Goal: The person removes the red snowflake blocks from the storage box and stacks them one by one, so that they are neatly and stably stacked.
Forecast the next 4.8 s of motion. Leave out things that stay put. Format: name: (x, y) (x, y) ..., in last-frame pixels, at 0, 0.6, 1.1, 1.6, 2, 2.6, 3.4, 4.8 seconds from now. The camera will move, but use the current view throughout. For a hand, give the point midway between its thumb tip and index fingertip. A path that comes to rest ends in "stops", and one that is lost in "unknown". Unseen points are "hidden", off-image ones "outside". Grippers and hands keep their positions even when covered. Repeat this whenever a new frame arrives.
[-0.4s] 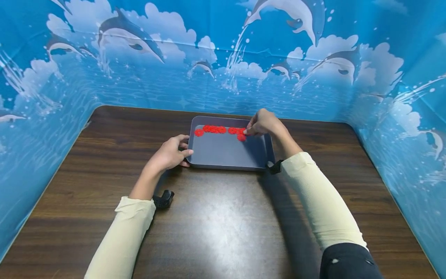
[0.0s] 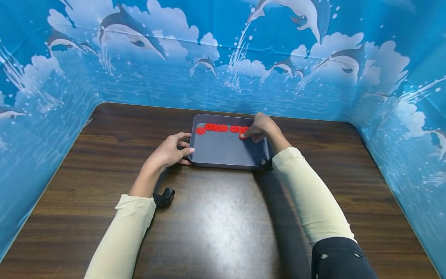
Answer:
red snowflake block: (242, 136) (243, 135) (246, 135) (271, 124) (287, 135) (285, 142) stops
right hand: (240, 135) (239, 136) (245, 133) (270, 124) (285, 135) (281, 139) (249, 125) (241, 135)

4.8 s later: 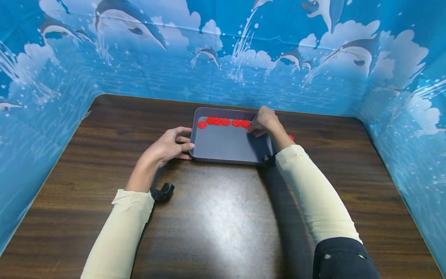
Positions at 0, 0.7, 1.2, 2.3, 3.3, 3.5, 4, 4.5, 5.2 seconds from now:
red snowflake block: (249, 126) (247, 127) (247, 126) (290, 134) (289, 139) stops
red snowflake block: (245, 123) (245, 123) (245, 123) (245, 123) (245, 123) (245, 123) (243, 126) (247, 130) (275, 120)
right hand: (244, 129) (243, 130) (246, 124) (289, 131) (267, 116) (251, 116) (241, 128) (242, 128) (273, 117)

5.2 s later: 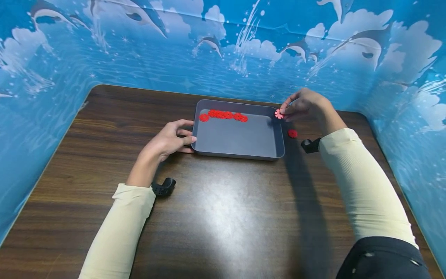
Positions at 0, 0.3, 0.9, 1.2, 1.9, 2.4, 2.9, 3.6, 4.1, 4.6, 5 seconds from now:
red snowflake block: (279, 114) (292, 121) (293, 132) (292, 134) (292, 134) (292, 134) (292, 134) (292, 134) (292, 134) hidden hidden
red snowflake block: (244, 119) (244, 119) (244, 119) (244, 119) (244, 119) (239, 121) (241, 121) (273, 114) (294, 126) (293, 132) (291, 134)
right hand: (276, 111) (289, 119) (291, 129) (288, 122) (244, 114) (236, 124) (238, 121) (271, 113) (293, 124) (292, 129) (292, 125)

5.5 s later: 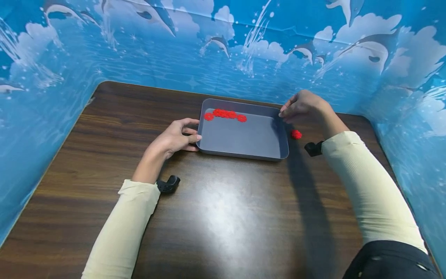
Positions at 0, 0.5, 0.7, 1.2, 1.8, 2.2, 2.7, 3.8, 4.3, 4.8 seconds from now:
red snowflake block: (242, 119) (242, 119) (241, 119) (244, 125) (244, 124) (257, 119) (287, 114) (297, 134) stops
right hand: (275, 114) (240, 115) (235, 120) (237, 123) (240, 124) (252, 117) (282, 113) (297, 129) (281, 114) (243, 109)

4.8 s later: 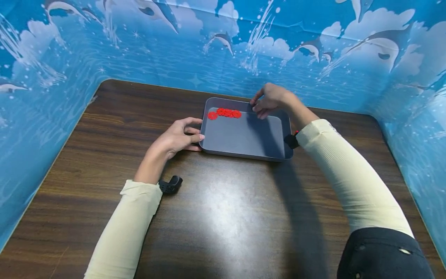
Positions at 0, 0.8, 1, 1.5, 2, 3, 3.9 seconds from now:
red snowflake block: (237, 114) (236, 120) (239, 123) (251, 117) (282, 111) (302, 132) (302, 133)
right hand: (246, 108) (232, 122) (233, 121) (246, 114) (277, 109) (302, 129) (254, 110)

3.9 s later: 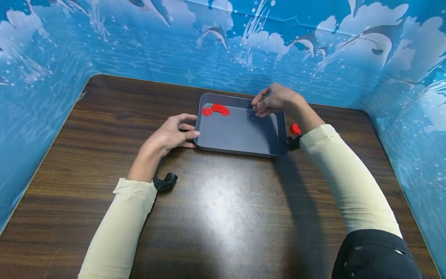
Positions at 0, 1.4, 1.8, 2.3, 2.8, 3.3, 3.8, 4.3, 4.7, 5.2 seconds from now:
red snowflake block: (225, 112) (223, 115) (245, 109) (285, 109) (300, 123) (297, 127) stops
red snowflake block: (216, 108) (216, 108) (216, 108) (216, 108) (216, 108) (216, 108) (216, 108) (216, 108) (218, 112) (220, 117)
right hand: (249, 106) (219, 115) (239, 107) (280, 107) (297, 121) (295, 123) (279, 106) (224, 106) (215, 110) (217, 118)

